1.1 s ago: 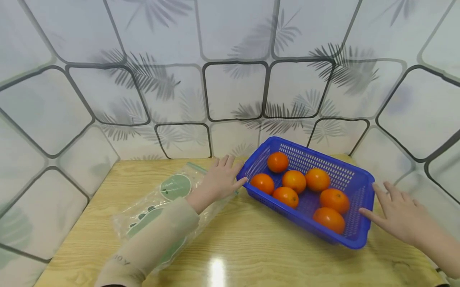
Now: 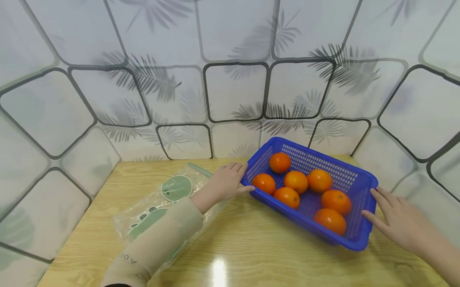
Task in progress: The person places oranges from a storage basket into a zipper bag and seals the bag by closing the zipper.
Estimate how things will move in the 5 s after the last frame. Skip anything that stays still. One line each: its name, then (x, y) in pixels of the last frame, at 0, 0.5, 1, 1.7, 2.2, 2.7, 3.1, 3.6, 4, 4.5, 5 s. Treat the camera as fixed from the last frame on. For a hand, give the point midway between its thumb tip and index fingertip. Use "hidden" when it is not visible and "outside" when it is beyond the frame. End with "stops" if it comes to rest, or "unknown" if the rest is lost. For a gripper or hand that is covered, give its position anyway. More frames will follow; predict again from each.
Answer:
blue plastic basket: (310, 194) (314, 194) (319, 196) (324, 196) (325, 198) (326, 197) (325, 197) (325, 197) (328, 194) stops
left hand: (251, 175) (253, 171) (255, 168) (259, 164) (260, 161) (260, 163) (260, 165) (263, 167) unknown
right hand: (366, 201) (368, 206) (369, 214) (370, 228) (367, 245) (369, 228) (375, 223) (375, 219) (381, 213) (381, 216) (377, 225)

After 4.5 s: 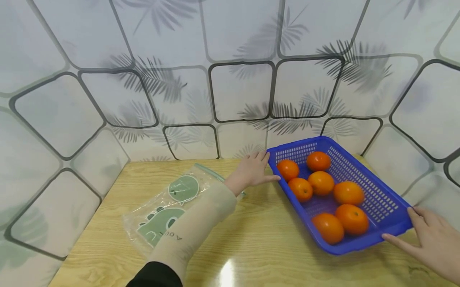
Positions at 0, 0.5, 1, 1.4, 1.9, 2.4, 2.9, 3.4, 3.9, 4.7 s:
right hand: (394, 219) (390, 227) (384, 229) (383, 230) (384, 229) (385, 227) (388, 227) (380, 213) (364, 204) (345, 196)

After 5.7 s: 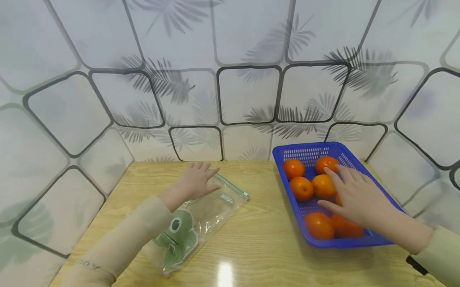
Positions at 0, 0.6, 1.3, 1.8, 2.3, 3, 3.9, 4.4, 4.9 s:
left hand: (219, 177) (208, 172) (202, 169) (201, 168) (199, 169) (196, 171) (203, 180) (205, 185) (207, 187)
right hand: (321, 185) (299, 177) (270, 170) (255, 162) (245, 163) (243, 177) (234, 188) (233, 192) (234, 193)

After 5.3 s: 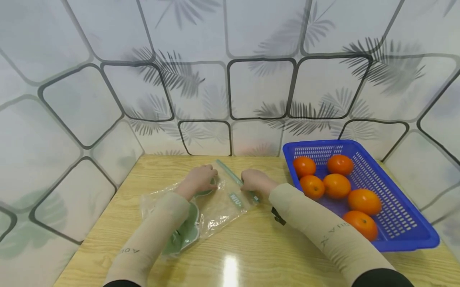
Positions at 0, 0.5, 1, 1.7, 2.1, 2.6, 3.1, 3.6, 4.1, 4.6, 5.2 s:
clear zipper bag with green cartoon print: (202, 207) (202, 207) (202, 206) (202, 205) (201, 204) (203, 202) (206, 198) (207, 193) (207, 188) (209, 189) (211, 189)
left hand: (217, 182) (225, 179) (229, 177) (230, 172) (231, 170) (237, 168) (240, 163) (241, 157) (241, 156) (242, 161) (241, 161)
right hand: (243, 188) (242, 185) (240, 183) (234, 179) (234, 173) (238, 171) (241, 167) (241, 159) (242, 159) (243, 162) (244, 162)

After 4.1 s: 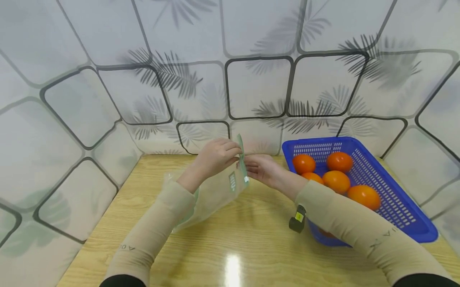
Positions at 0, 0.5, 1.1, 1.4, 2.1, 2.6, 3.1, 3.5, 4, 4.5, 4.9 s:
clear zipper bag with green cartoon print: (207, 188) (209, 189) (211, 189) (213, 189) (216, 188) (218, 186) (220, 184) (221, 187) (223, 188) stops
right hand: (242, 159) (243, 162) (244, 162) (246, 161) (254, 166) (260, 170) (265, 172) (266, 172) (268, 173) (270, 170) (273, 171)

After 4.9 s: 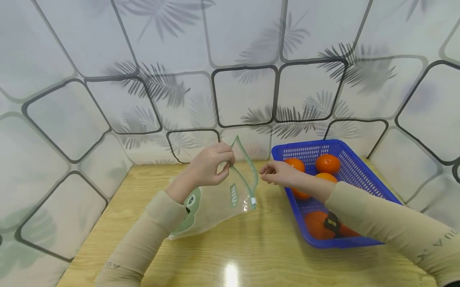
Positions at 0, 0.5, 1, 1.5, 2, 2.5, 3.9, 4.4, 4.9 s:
right hand: (262, 175) (268, 171) (276, 167) (287, 168) (293, 179) (295, 186) (297, 191) (297, 189) (297, 185)

